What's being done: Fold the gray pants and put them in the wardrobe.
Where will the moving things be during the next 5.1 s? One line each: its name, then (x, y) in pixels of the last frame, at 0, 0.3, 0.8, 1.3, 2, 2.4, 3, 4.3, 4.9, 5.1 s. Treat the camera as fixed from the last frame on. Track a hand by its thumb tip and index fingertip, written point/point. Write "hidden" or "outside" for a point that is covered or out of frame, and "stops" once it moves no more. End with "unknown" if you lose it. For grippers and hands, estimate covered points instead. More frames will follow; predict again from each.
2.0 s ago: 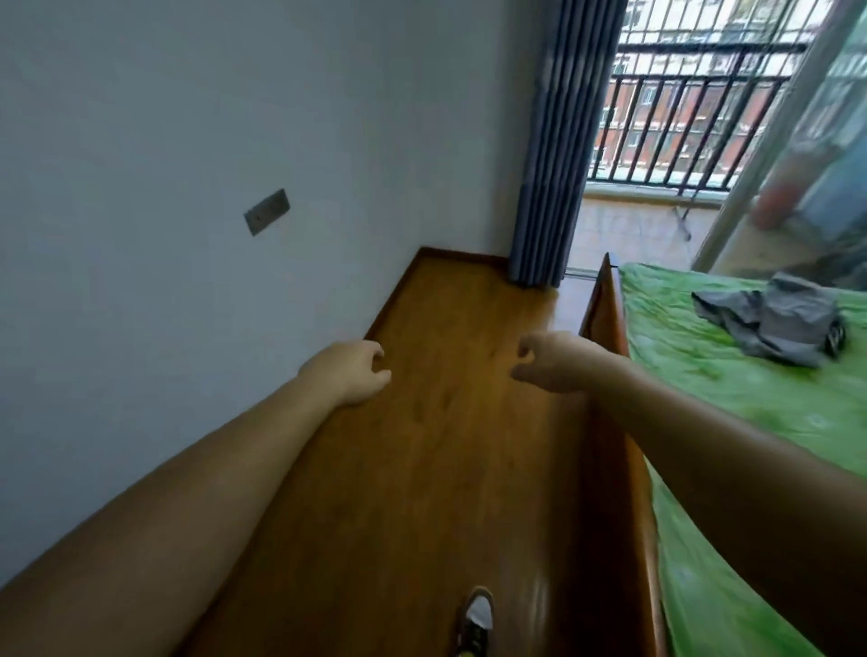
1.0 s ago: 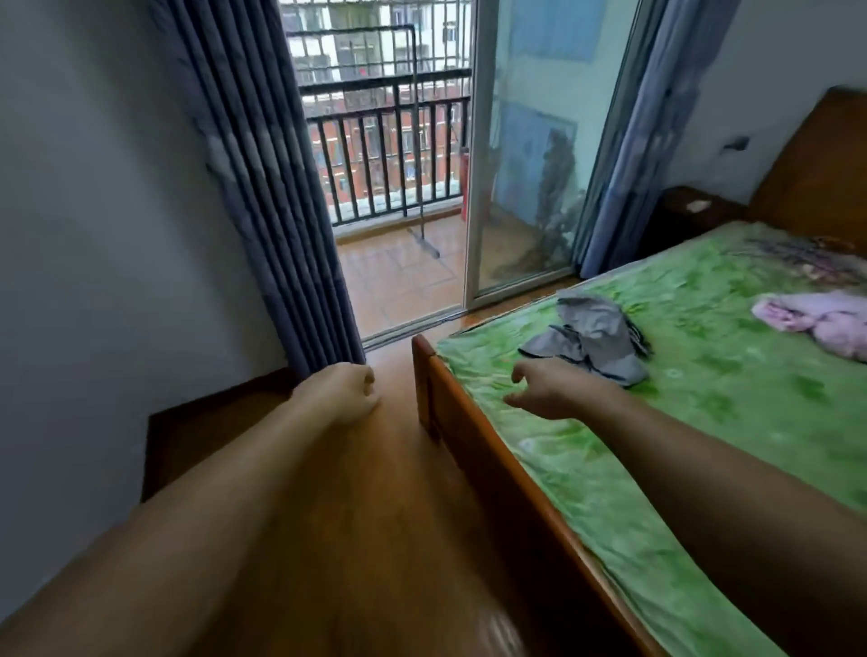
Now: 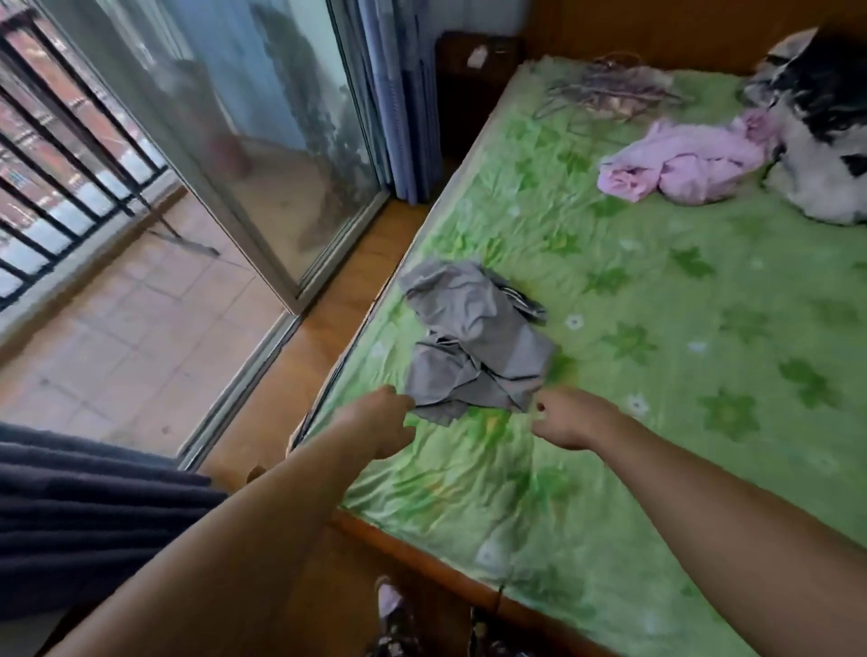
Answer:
gray pants: (474, 339) (474, 339) (475, 347) (471, 349) (453, 400) (456, 406) (449, 369) (730, 55) (743, 55) (699, 61)
left hand: (415, 427)/(410, 404) (436, 384)/(442, 361) (478, 325)/(483, 301) (474, 319)/(477, 308) (440, 431)/(453, 408) (423, 357)/(414, 339) (393, 312)/(408, 300) outside outside outside
right hand: (530, 424)/(544, 424) (511, 401)/(520, 394) (508, 338)/(532, 320) (509, 338)/(524, 340) (465, 453)/(481, 464) (493, 384)/(488, 383) (544, 348)/(540, 336) unknown

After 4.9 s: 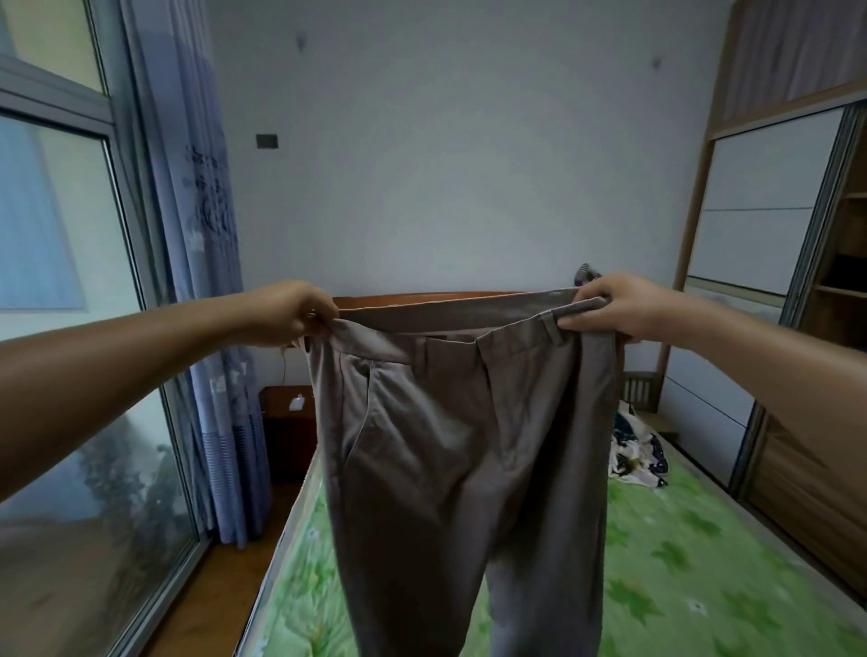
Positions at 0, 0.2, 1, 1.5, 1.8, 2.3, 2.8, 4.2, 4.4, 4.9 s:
gray pants: (471, 474) (459, 476) (465, 480) (455, 457) (450, 454) (420, 466) (406, 470) (389, 500) (372, 496) (378, 496)
left hand: (322, 330)/(339, 336) (307, 335)/(323, 345) (347, 372)/(340, 367) (313, 299)/(309, 313) (355, 326)/(354, 335) (422, 369)/(409, 334) (362, 350)/(385, 329) (339, 379)/(331, 380) (333, 372)/(331, 369) (333, 368)/(330, 367)
right hand: (557, 325)/(566, 324) (588, 350)/(580, 342) (560, 317)/(566, 328) (568, 303)/(582, 319) (510, 318)/(505, 325) (437, 319)/(424, 334) (447, 382)/(456, 375) (439, 430)/(442, 416) (449, 435)/(447, 425) (435, 421)/(439, 410)

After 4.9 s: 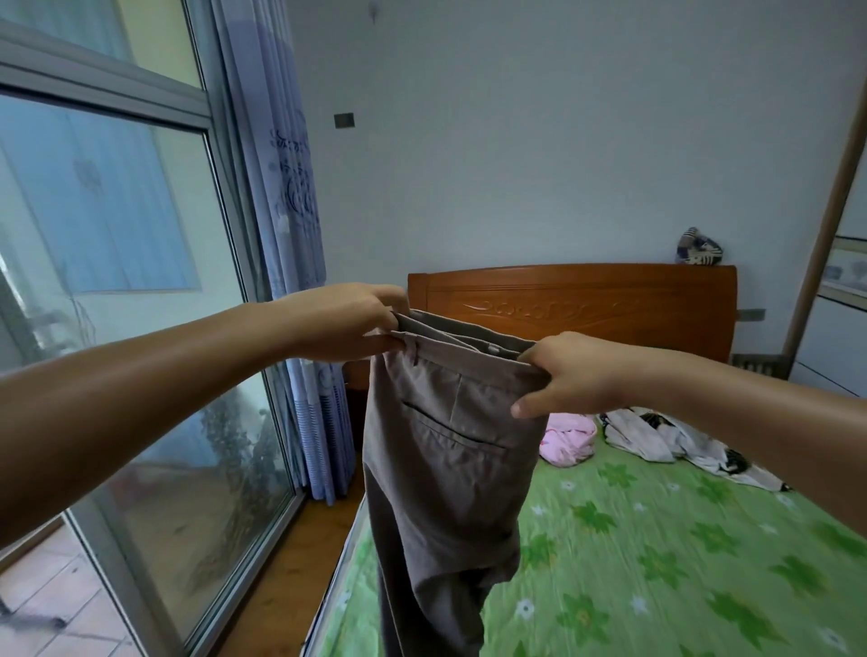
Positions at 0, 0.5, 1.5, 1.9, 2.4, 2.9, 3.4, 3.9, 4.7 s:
gray pants: (447, 485) (443, 485) (435, 487) (473, 431) (461, 412) (514, 413) (517, 383) (492, 401) (461, 637)
left hand: (400, 345)/(397, 345) (390, 348)/(389, 346) (392, 355)/(386, 356) (391, 291)/(395, 254) (424, 255)/(460, 142) (500, 220)/(498, 201) (507, 111)/(509, 95) (414, 109)/(427, 84) (168, 187)/(234, 121)
right hand: (511, 408)/(516, 395) (524, 397)/(509, 382) (492, 401)/(520, 409) (532, 272)/(527, 231) (483, 287)/(476, 259) (538, 306)/(537, 280) (613, 363)/(604, 376) (630, 383)/(621, 365) (590, 128)/(588, 64)

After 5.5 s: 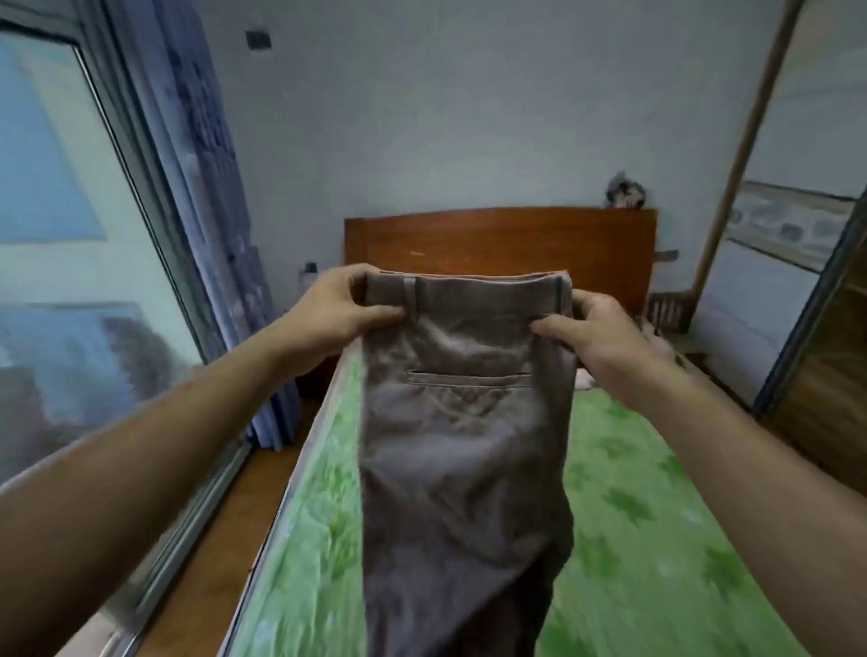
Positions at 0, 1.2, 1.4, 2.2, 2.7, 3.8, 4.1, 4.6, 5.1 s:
gray pants: (465, 474) (463, 583) (462, 599) (464, 634) outside outside outside (462, 596) (465, 560)
left hand: (404, 314)/(398, 297) (415, 656)/(413, 633) outside outside outside outside outside outside (434, 656)/(433, 649)
right hand: (525, 325)/(520, 310) outside outside outside outside outside outside outside (489, 656)/(491, 646)

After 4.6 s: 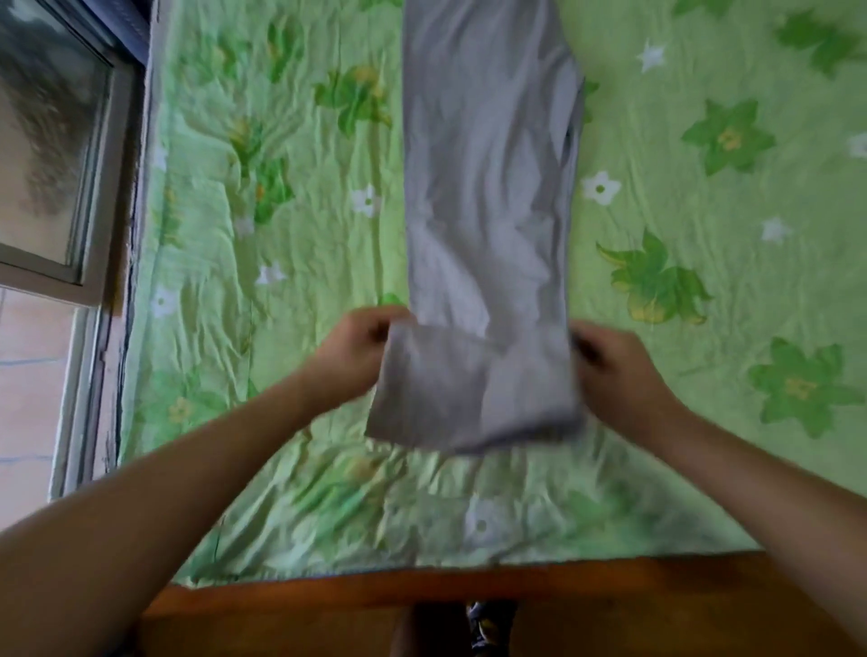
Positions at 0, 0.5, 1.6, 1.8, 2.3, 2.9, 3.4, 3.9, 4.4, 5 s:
gray pants: (488, 224) (487, 177) (503, 272) (500, 236) (495, 225) (504, 251) (510, 298) (505, 282) (507, 269) (505, 255)
left hand: (409, 346)/(416, 347) (437, 316)/(435, 305) (459, 355)/(458, 345) (439, 297)/(435, 282) (435, 337)/(434, 328) (451, 406)/(448, 398) (452, 431)/(456, 431) (433, 249)/(430, 240) (426, 175)/(413, 169) (470, 396)/(465, 382)
right hand: (546, 333)/(549, 357) (528, 308)/(530, 294) (543, 330)/(542, 322) (547, 270)/(547, 260) (548, 294)/(559, 306) (569, 403)/(558, 376) (573, 424)/(564, 414) (537, 235)/(535, 229) (514, 176)/(514, 175) (562, 359)/(561, 368)

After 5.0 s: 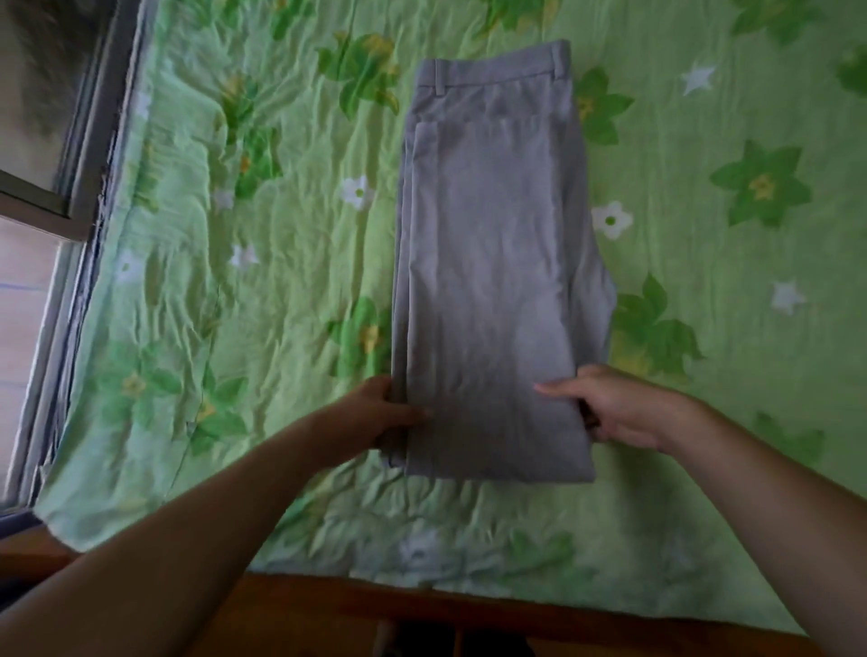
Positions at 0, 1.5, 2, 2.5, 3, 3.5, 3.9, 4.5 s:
gray pants: (496, 271) (498, 313) (497, 300) (497, 300) (496, 305) (495, 295) (504, 229) (502, 344)
left hand: (430, 419)/(429, 399) (419, 165)/(410, 138) (456, 297)/(448, 248) (455, 440)/(449, 387) (381, 441)/(425, 425) (407, 389)/(415, 376) (421, 273)/(422, 271) (421, 408)/(413, 386)
right hand: (531, 396)/(531, 401) (541, 165)/(549, 154) (504, 320)/(523, 270) (513, 460)/(524, 401) (603, 446)/(551, 411) (594, 380)/(574, 364) (562, 267)/(551, 270) (556, 451)/(542, 430)

